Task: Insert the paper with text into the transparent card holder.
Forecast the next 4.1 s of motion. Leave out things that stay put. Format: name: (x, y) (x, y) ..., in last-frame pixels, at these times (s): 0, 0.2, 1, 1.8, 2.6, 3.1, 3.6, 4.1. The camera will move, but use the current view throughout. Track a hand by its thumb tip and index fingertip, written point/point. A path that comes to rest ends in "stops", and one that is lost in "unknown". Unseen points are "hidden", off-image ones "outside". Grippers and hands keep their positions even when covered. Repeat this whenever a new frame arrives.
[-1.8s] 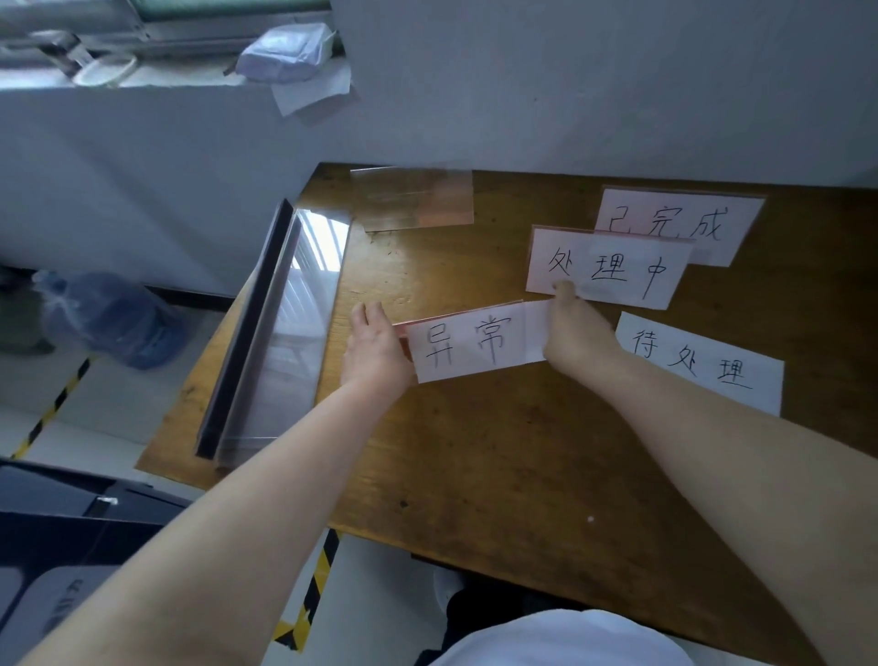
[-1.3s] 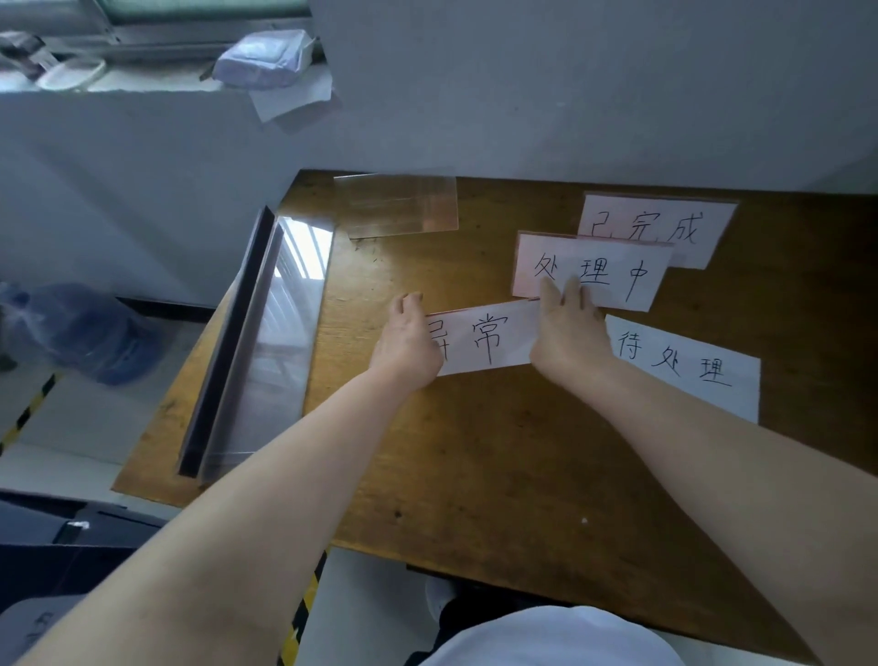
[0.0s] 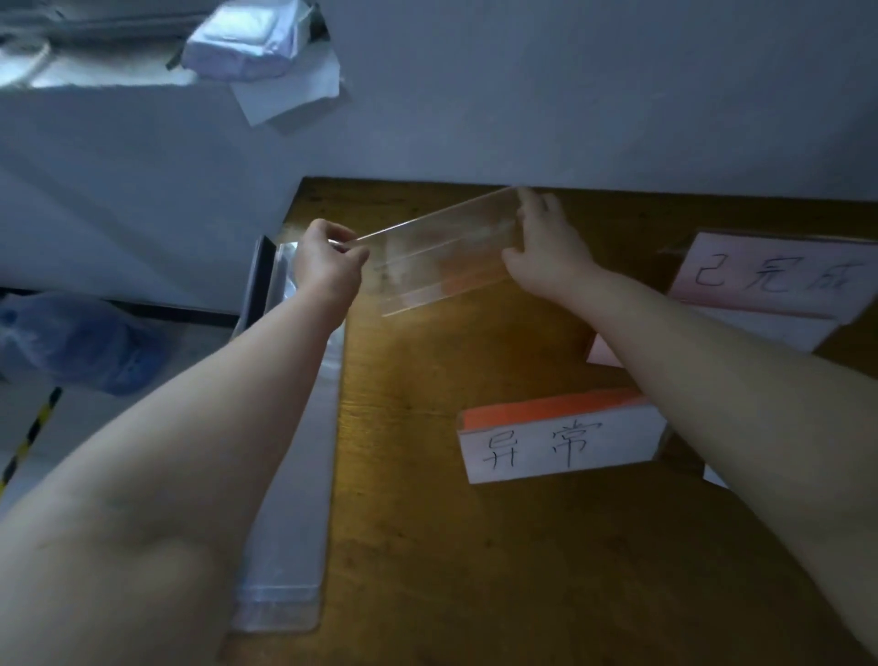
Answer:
transparent card holder: (442, 250) (472, 248) (625, 582) (608, 562) stops
white paper reading 待处理: (715, 475) (715, 475) (715, 475) (715, 475) (760, 473) (758, 470) (758, 473) (765, 484)
left hand: (360, 244)/(351, 235) (367, 236)/(368, 213) (511, 576)/(542, 579) outside (856, 566)/(772, 501) outside/(833, 519) (872, 608)/(849, 520) (842, 610)/(824, 516)
right hand: (507, 242)/(518, 174) (564, 249)/(591, 169) (826, 655)/(796, 586) outside outside outside outside outside

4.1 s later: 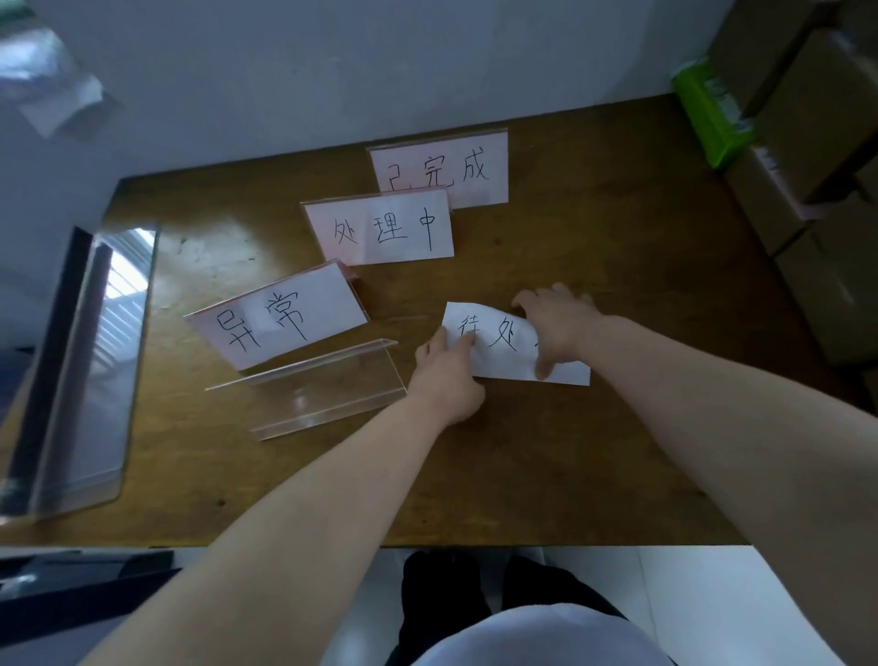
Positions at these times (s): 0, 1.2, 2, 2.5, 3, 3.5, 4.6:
white paper reading 待处理: (514, 345) (484, 324) (486, 347) (483, 342) (485, 347) (467, 355) (393, 370)
left hand: (472, 382)/(470, 328) (334, 336)/(326, 297) (323, 385)/(315, 341) (323, 385)/(314, 343) (324, 386)/(315, 341) (315, 392)/(313, 347) (273, 413)/(224, 367)
right hand: (538, 374)/(520, 304) (486, 311)/(447, 292) (478, 323)/(454, 309) (465, 323)/(440, 308) (462, 325)/(438, 317) (438, 333)/(420, 324) (462, 373)/(456, 305)

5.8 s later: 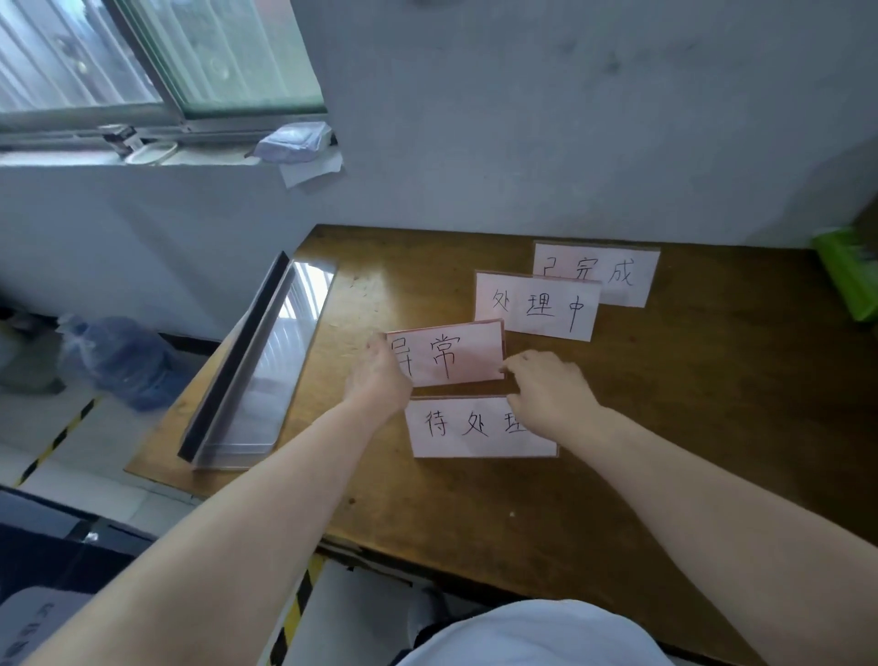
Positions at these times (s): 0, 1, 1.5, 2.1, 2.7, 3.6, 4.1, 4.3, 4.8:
card holder with 处理中 label: (536, 306) (536, 306) (536, 306) (536, 306) (536, 306) (536, 306) (536, 306) (537, 303) (509, 289)
transparent card holder: (480, 426) (481, 423) (503, 419) (402, 267) (361, 232) (354, 227) stops
white paper reading 待处理: (481, 427) (481, 424) (503, 421) (402, 267) (361, 232) (354, 227) stops
left hand: (387, 377)/(384, 341) (413, 406)/(412, 394) (425, 386)/(434, 380) (344, 247)/(334, 218) (326, 223)/(315, 209) (361, 244)/(359, 228) (504, 266)/(507, 251) (532, 286)/(533, 267) (489, 268)/(493, 266)
right hand: (515, 388)/(500, 359) (558, 407)/(549, 378) (581, 385)/(571, 377) (470, 245)/(462, 225) (392, 232)/(403, 208) (415, 240)/(409, 228) (556, 273)/(556, 255) (586, 268)/(596, 240) (597, 249)/(580, 242)

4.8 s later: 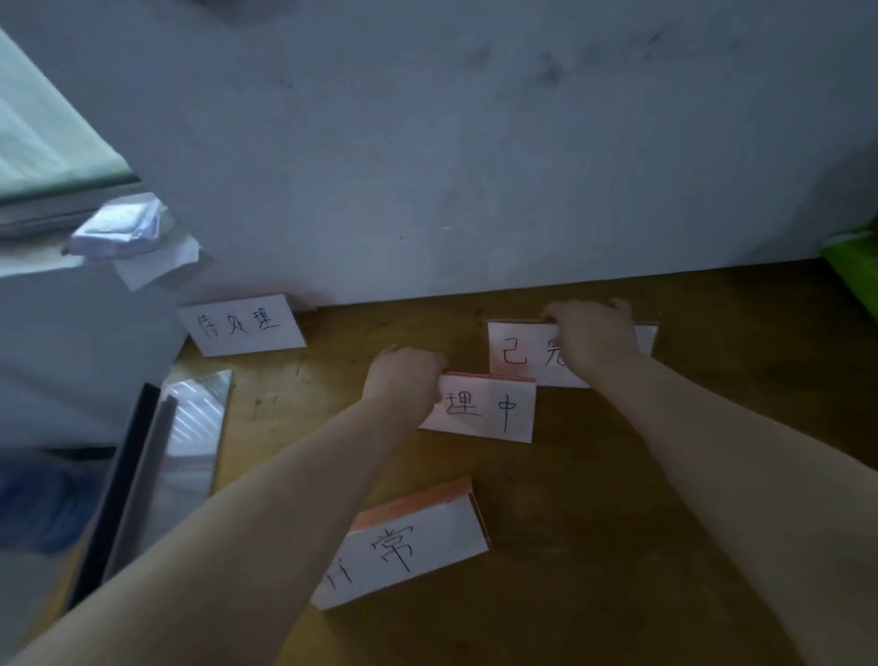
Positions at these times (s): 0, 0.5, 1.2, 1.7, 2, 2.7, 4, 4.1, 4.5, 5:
card holder with 异常 label: (403, 545) (403, 545) (403, 545) (403, 545) (436, 534) (737, 345) (734, 288) (728, 283) stops
card holder with 处理中 label: (466, 405) (392, 325) (401, 318) stops
card holder with 已完成 label: (569, 353) (563, 308) stops
left hand: (434, 384)/(438, 377) (368, 313)/(375, 307) (366, 358)/(369, 323) (359, 468)/(359, 465) (377, 462)/(375, 467) (662, 314)/(673, 297) (590, 304)/(602, 262) (587, 321)/(600, 284) (485, 512)/(496, 490) outside/(326, 661)
right hand: (574, 328)/(546, 316) (565, 276)/(545, 273) (446, 373)/(446, 359) (359, 561)/(385, 509) (460, 522)/(447, 509) (835, 324)/(806, 310) (769, 297)/(720, 247) (758, 335)/(702, 281) (633, 542)/(585, 484) outside/(432, 653)

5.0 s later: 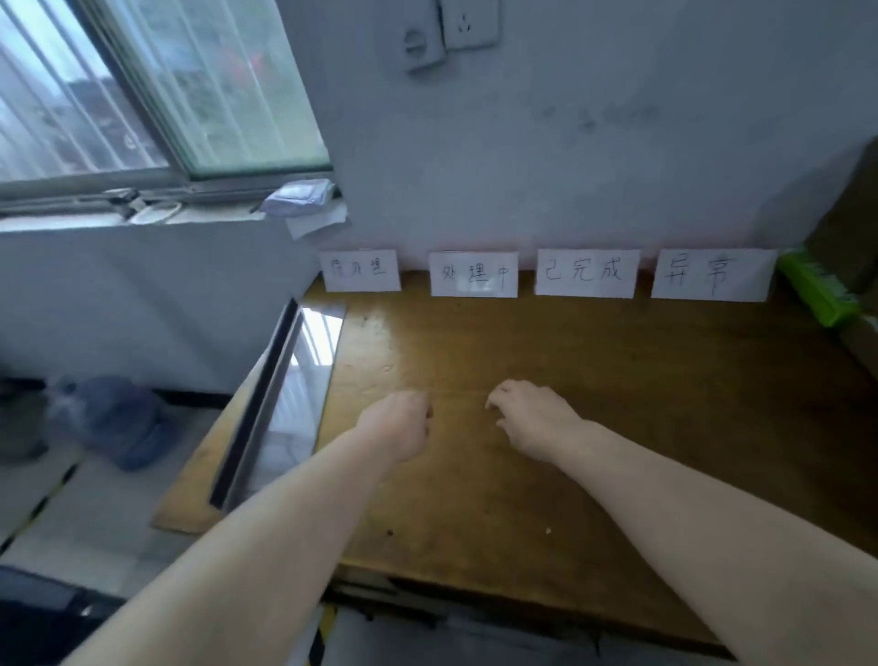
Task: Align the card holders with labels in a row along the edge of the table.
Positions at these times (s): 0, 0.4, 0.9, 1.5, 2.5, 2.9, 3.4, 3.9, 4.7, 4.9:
clear divider with black strip: hidden hidden hidden (387, 421) (464, 421) (588, 449) (793, 460) (864, 425) (854, 370) (852, 369)
stack of clear dividers with black strips: (281, 398) (307, 396) (322, 408) (413, 436) (430, 439) (484, 376) stops
left hand: (422, 418)/(427, 405) (260, 437)/(258, 426) (239, 446)/(222, 442) (337, 487)/(331, 470) (403, 451)/(381, 411) (481, 427)/(475, 395) (631, 424)/(619, 395) (738, 415)/(718, 389) (725, 407)/(706, 379) (726, 409)/(705, 381)
right hand: (502, 412)/(489, 401) (400, 440)/(391, 427) (351, 451)/(337, 438) (396, 409)/(412, 404) (487, 410)/(485, 406) (610, 442)/(619, 421) (822, 465)/(835, 438) outside outside outside

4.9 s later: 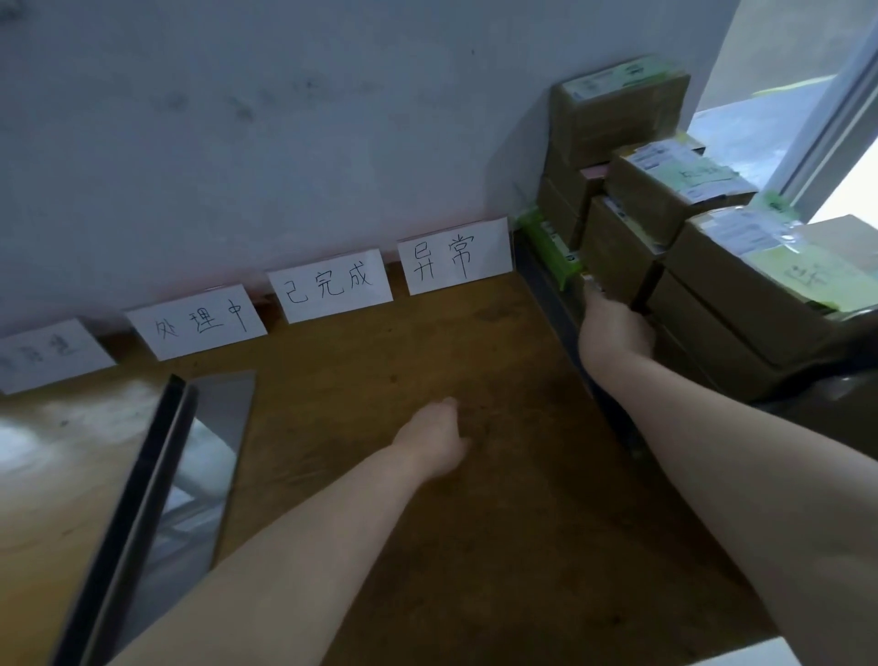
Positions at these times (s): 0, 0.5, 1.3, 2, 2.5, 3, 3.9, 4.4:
clear divider with black strip: hidden hidden hidden hidden (201, 554) (230, 544) (420, 453) (414, 443)
stack of clear dividers with black strips: (167, 497) (167, 497) (167, 497) (139, 580) (175, 577) (208, 560) (221, 500) (221, 500)
left hand: (469, 434)/(455, 399) (478, 431)/(464, 397) (442, 434)/(430, 403) (76, 608)/(73, 601) (133, 594)/(125, 599) (150, 559)/(143, 569) (313, 457)/(300, 427) (316, 447)/(302, 419)
right hand: (603, 320)/(595, 276) (583, 346)/(573, 287) (515, 408)/(501, 375) (249, 548)/(247, 518) (193, 550)/(235, 522) (254, 494)/(247, 501) (423, 411)/(436, 375) (410, 400)/(419, 364)

